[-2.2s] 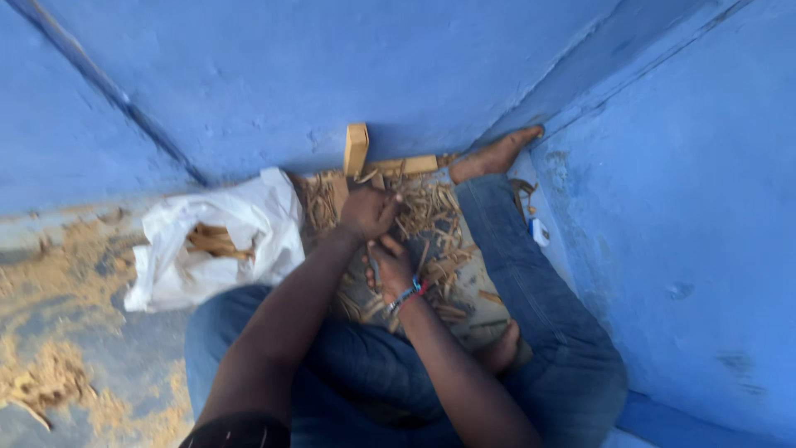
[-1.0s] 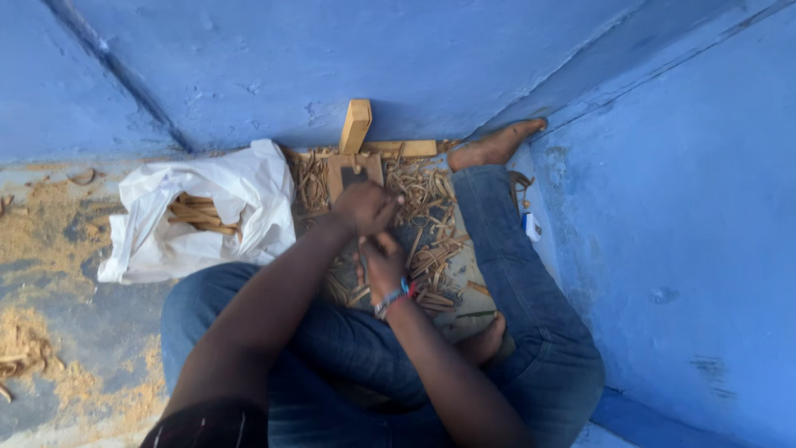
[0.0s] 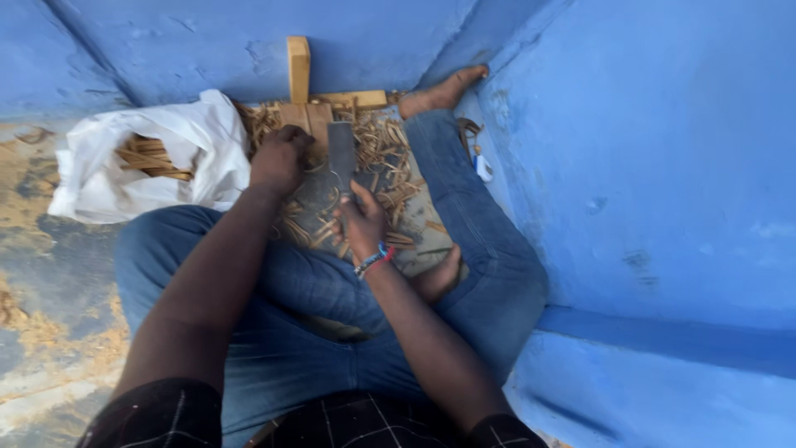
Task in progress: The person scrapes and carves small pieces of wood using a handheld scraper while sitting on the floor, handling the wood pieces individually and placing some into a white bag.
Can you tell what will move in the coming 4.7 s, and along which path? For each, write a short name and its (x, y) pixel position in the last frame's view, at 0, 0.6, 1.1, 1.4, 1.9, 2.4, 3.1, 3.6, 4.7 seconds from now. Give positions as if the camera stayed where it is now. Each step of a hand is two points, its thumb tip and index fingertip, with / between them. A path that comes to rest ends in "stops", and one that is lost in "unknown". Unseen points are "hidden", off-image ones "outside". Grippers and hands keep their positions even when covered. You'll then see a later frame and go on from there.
flat metal scraper: (343, 174) (341, 188) (339, 187) (336, 192) (336, 188) (326, 169) (355, 170) (377, 170) (316, 163)
left hand: (302, 160)/(313, 141) (300, 158)/(307, 144) (305, 149)/(304, 143) (305, 158)/(305, 143) (307, 148)/(314, 135) (304, 124)/(300, 119) (293, 119)/(290, 110) (303, 153)/(313, 136) (303, 153)/(278, 115)
right hand: (345, 202)/(351, 185) (341, 207)/(344, 192) (340, 213)/(347, 194) (336, 218)/(342, 197) (341, 214)/(342, 196) (332, 185)/(332, 166) (328, 149)/(329, 135) (379, 186)/(381, 169) (323, 179)/(323, 165)

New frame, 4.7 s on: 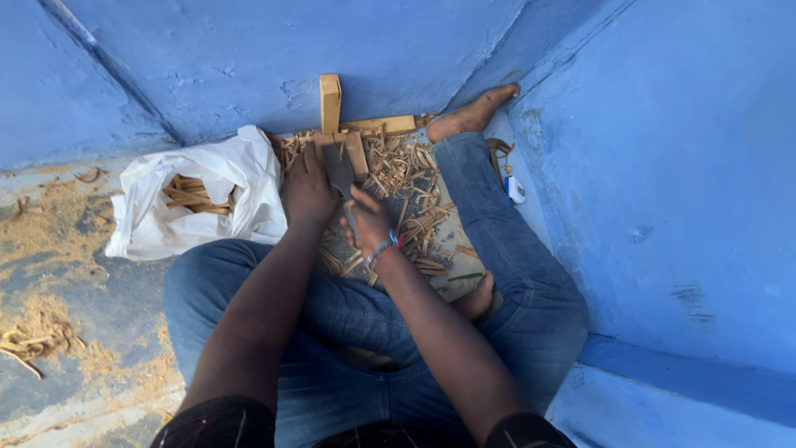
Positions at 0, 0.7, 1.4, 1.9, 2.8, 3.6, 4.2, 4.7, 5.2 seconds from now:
flat metal scraper: (343, 188) (401, 191) (374, 217) (370, 209) (376, 204) (371, 202) (368, 203) (367, 209) (352, 208)
thin wooden stick: hidden hidden (372, 183) (334, 177) (340, 174) (333, 154) (332, 159) (336, 152) (338, 152)
left hand: (332, 178)/(309, 143) (335, 174)/(339, 166) (362, 174)/(373, 165) (324, 158)/(332, 147) (330, 193)/(335, 182) (335, 180)/(339, 164) (340, 191)/(334, 173) (335, 184)/(335, 158) (327, 187)/(339, 159)
right hand: (350, 204)/(350, 189) (402, 212)/(406, 194) (379, 229)/(379, 211) (381, 225)/(380, 207) (383, 221)/(380, 204) (380, 220)/(377, 204) (377, 221)/(375, 205) (371, 235)/(374, 215) (356, 234)/(358, 216)

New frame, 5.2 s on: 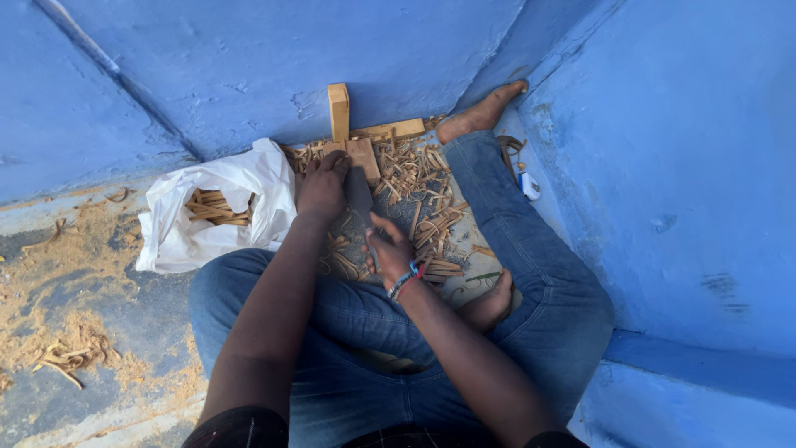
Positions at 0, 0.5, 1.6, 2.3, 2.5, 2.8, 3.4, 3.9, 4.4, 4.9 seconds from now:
flat metal scraper: (363, 207) (361, 185) (406, 167) (417, 186) (402, 176) (398, 170) (428, 183) (487, 220) (476, 215) (472, 221)
thin wooden stick: (347, 151) hidden (348, 189) (311, 206) (278, 193) (259, 211) (254, 231) (249, 248) stops
left hand: (338, 187)/(349, 158) (344, 186)/(348, 156) (331, 185)/(335, 177) (332, 198)/(321, 174) (307, 182)/(300, 174) (298, 184)/(295, 173) (242, 193)/(263, 199) (296, 207)/(285, 210) (442, 308)/(458, 271) (427, 281)/(432, 259)
right hand: (368, 232)/(370, 215) (361, 198)/(364, 185) (400, 202)/(406, 185) (404, 200)/(408, 190) (403, 197)/(407, 185) (396, 191)/(398, 178) (431, 207)/(435, 196) (488, 245)/(492, 231) (478, 244)/(479, 230) (474, 247)/(473, 235)

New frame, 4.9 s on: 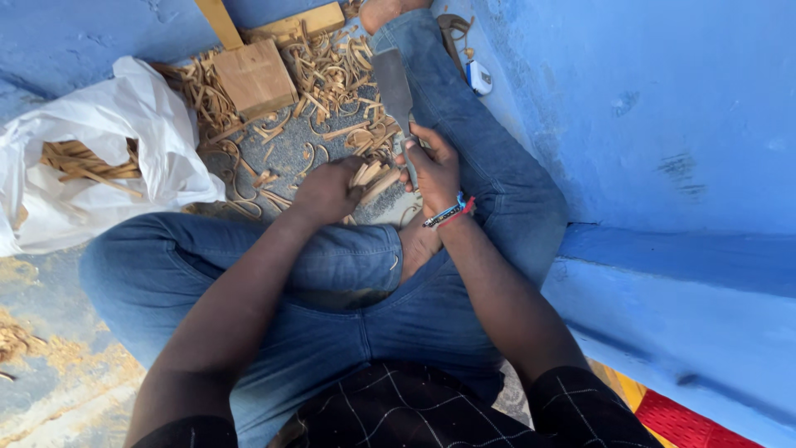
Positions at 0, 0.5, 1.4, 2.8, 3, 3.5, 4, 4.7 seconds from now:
flat metal scraper: (400, 109) (398, 108) (402, 111) (377, 128) (372, 125) (302, 83) (310, 134) (295, 146)
thin wooden stick: (361, 174) (358, 172) (366, 182) (243, 73) (244, 71) (245, 68) (246, 64) (257, 71)
left hand: (361, 191)/(363, 164) (367, 179)/(373, 168) (367, 173)/(376, 166) (242, 70)/(222, 45) (228, 76)/(219, 63) (231, 81)/(232, 74) (243, 102)/(245, 70) (330, 134)/(323, 145)
right hand: (406, 142)/(406, 127) (407, 140)/(405, 127) (407, 138)/(407, 125) (383, 163)/(387, 137) (383, 165)/(386, 139) (313, 119)/(317, 100) (322, 164)/(324, 139) (308, 189)/(306, 184)

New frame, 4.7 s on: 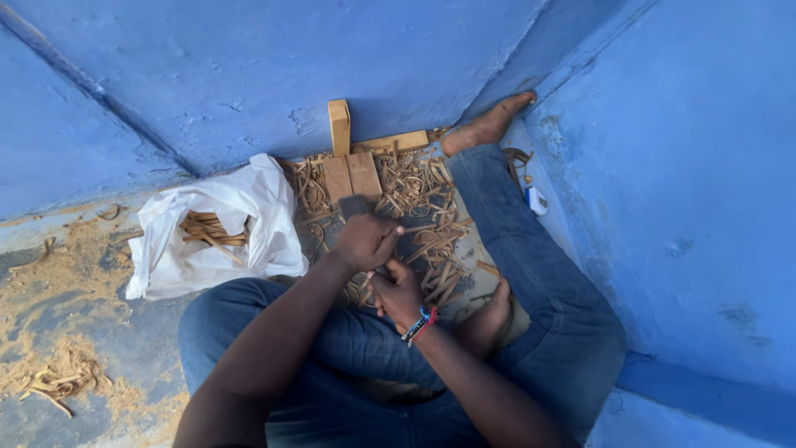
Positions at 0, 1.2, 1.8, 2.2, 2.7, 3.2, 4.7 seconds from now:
flat metal scraper: (366, 236) (379, 210) (378, 225) (377, 224) (373, 241) (366, 234) (385, 225)
left hand: (399, 232)/(390, 240) (350, 202)/(351, 184) (340, 197)/(344, 187) (341, 197)/(344, 187) (412, 243)/(406, 246) (405, 219)/(397, 227) (345, 198)/(347, 190)
right hand: (369, 275)/(367, 270) (375, 236)/(383, 213) (380, 252)/(386, 227) (378, 252)/(383, 228) (376, 272)/(375, 267) (375, 269)/(370, 264) (391, 250)/(393, 231)

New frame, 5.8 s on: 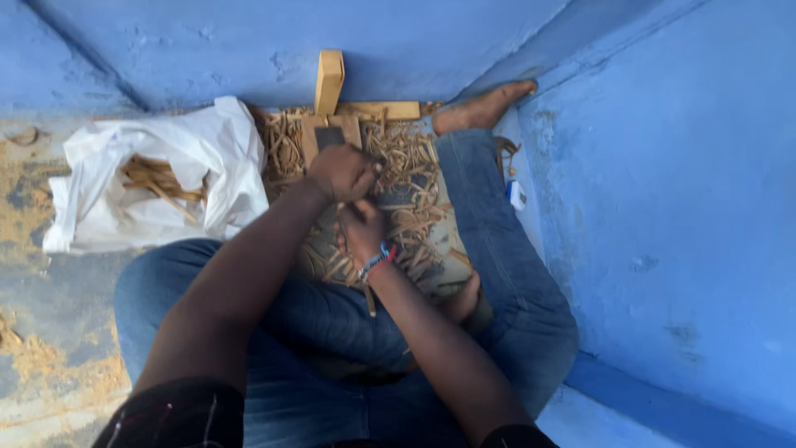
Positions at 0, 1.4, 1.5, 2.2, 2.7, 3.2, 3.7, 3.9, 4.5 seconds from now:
flat metal scraper: (341, 174) (358, 185) (364, 194) (354, 191) (353, 202) (336, 201) (335, 162) (403, 153) (356, 181)
left hand: (375, 173)/(360, 179) (316, 161)/(320, 150) (317, 160)/(319, 152) (318, 157)/(320, 151) (357, 180)/(350, 182) (378, 189)/(362, 201) (376, 149)/(367, 162) (357, 157)/(354, 151) (323, 165)/(330, 152)
right hand: (339, 204)/(338, 211) (355, 213)/(362, 192) (358, 221)/(367, 198) (354, 220)/(361, 196) (346, 233)/(358, 203) (337, 234)/(335, 230) (340, 192)/(337, 182) (379, 186)/(397, 166) (350, 205)/(360, 185)

